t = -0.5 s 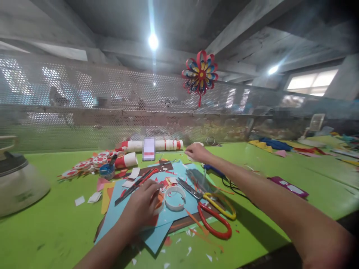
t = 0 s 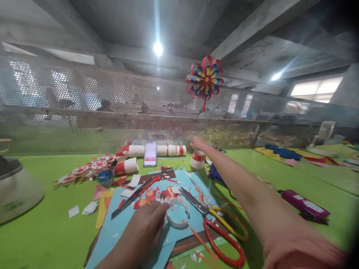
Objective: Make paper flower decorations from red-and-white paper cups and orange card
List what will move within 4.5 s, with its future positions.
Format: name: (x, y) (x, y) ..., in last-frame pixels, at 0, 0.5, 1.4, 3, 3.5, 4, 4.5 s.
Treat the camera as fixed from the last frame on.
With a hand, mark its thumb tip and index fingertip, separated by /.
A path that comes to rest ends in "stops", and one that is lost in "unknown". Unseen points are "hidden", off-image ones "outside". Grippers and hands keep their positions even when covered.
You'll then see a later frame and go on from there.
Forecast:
short stack of red-and-white paper cups: (127, 167) (127, 167) (127, 167) (129, 167) (154, 175) (152, 187) (139, 184)
left hand: (162, 216)/(172, 208) (141, 193)/(145, 186) (170, 225)/(172, 224) (163, 215)/(170, 214) (146, 183)/(155, 183) (160, 192)/(162, 192) (148, 185)/(152, 183)
right hand: (190, 146)/(192, 143) (184, 148)/(185, 144) (191, 145)/(193, 142) (133, 155)/(134, 155) (165, 186)/(171, 196) (170, 212)/(162, 217) (177, 206)/(173, 208)

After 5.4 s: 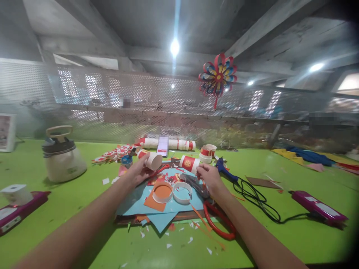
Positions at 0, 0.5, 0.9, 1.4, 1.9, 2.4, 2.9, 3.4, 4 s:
short stack of red-and-white paper cups: (150, 159) (148, 152) (148, 150) (142, 156) stops
red-and-white paper cup: (190, 164) (189, 164) (190, 163) (182, 166) (169, 168) (167, 168) (162, 167) (160, 169) (158, 167)
scissors with red and yellow handles: (208, 202) (208, 202) (208, 202) (208, 202) (208, 202) (208, 202) (210, 206) (210, 203) (217, 194)
left hand: (150, 154)/(153, 157) (149, 145)/(150, 147) (154, 141)/(154, 140) (183, 166)/(184, 167) (169, 163)/(174, 164) (166, 164)/(169, 164) (161, 162)/(164, 164) (160, 163)/(163, 163) (155, 159)/(159, 160)
right hand: (195, 165)/(195, 171) (197, 170)/(195, 173) (198, 169)/(196, 172) (186, 181)/(184, 184) (180, 188)/(176, 188) (193, 171)/(193, 171) (214, 207)/(214, 199) (211, 201)/(211, 194) (211, 192)/(212, 187)

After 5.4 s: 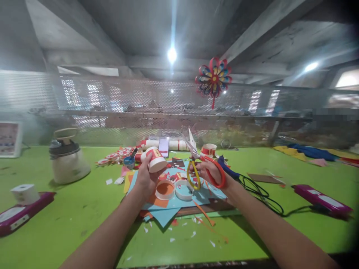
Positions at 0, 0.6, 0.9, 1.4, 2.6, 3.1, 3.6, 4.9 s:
red-and-white paper cup: (155, 159) (152, 151) (153, 152) (185, 172) (170, 159) (155, 151) (162, 155) (165, 157)
scissors with red and yellow handles: (199, 159) (192, 181) (198, 175) (201, 174) (192, 166) (178, 164) (180, 162) hidden
left hand: (153, 155)/(156, 155) (147, 149)/(153, 146) (149, 147)/(156, 147) (185, 169)/(188, 167) (170, 157)/(173, 154) (152, 149)/(156, 144) (161, 152)/(167, 151) (164, 153)/(169, 151)
right hand: (197, 167)/(194, 165) (189, 192)/(189, 192) (191, 183)/(189, 190) (193, 181)/(192, 172) (188, 176)/(188, 172) (187, 186)/(183, 190) (188, 183)/(182, 189) unknown

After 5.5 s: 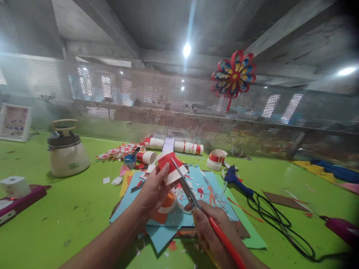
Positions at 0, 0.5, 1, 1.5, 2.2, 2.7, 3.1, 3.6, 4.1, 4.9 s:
red-and-white paper cup: (171, 167) (170, 169) (171, 171) (169, 169) (167, 161) (172, 164) stops
scissors with red and yellow handles: (196, 205) (193, 208) (195, 208) (202, 206) (198, 202) (198, 196) (199, 196) (200, 197) (199, 196) (199, 202)
left hand: (170, 162)/(175, 159) (162, 159)/(167, 157) (164, 160)/(170, 159) (160, 165)/(168, 155) (163, 167)/(160, 156) (168, 170)/(166, 159) (172, 170)/(167, 159) (173, 171)/(165, 157) stops
right hand: (193, 207)/(186, 217) (186, 212)/(186, 221) (188, 213)/(190, 227) (196, 214)/(199, 222) (189, 210)/(191, 199) (195, 205)/(197, 186) (206, 203)/(196, 185) (208, 204)/(197, 185) (205, 203)/(196, 185) (205, 207)/(193, 195)

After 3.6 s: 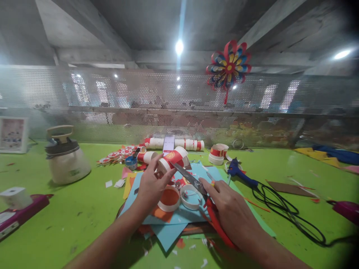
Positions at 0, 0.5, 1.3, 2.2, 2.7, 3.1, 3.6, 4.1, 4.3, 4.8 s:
scissors with red and yellow handles: (204, 192) (204, 191) (204, 197) (204, 199) (203, 200) (203, 200) (202, 200) stops
left hand: (174, 168)/(166, 155) (175, 170)/(167, 157) (175, 170)/(166, 157) (172, 168)/(168, 156) (176, 171)/(170, 156) (169, 166)/(170, 163) (171, 168)/(169, 161) (169, 166)/(168, 161) stops
right hand: (213, 198)/(200, 180) (210, 197)/(199, 181) (210, 202)/(197, 191) (204, 201)/(194, 194) (198, 206)/(190, 199) (203, 204)/(192, 197) (201, 205)/(189, 199) (203, 206)/(192, 202) (198, 204)/(189, 203) (200, 205)/(192, 204)

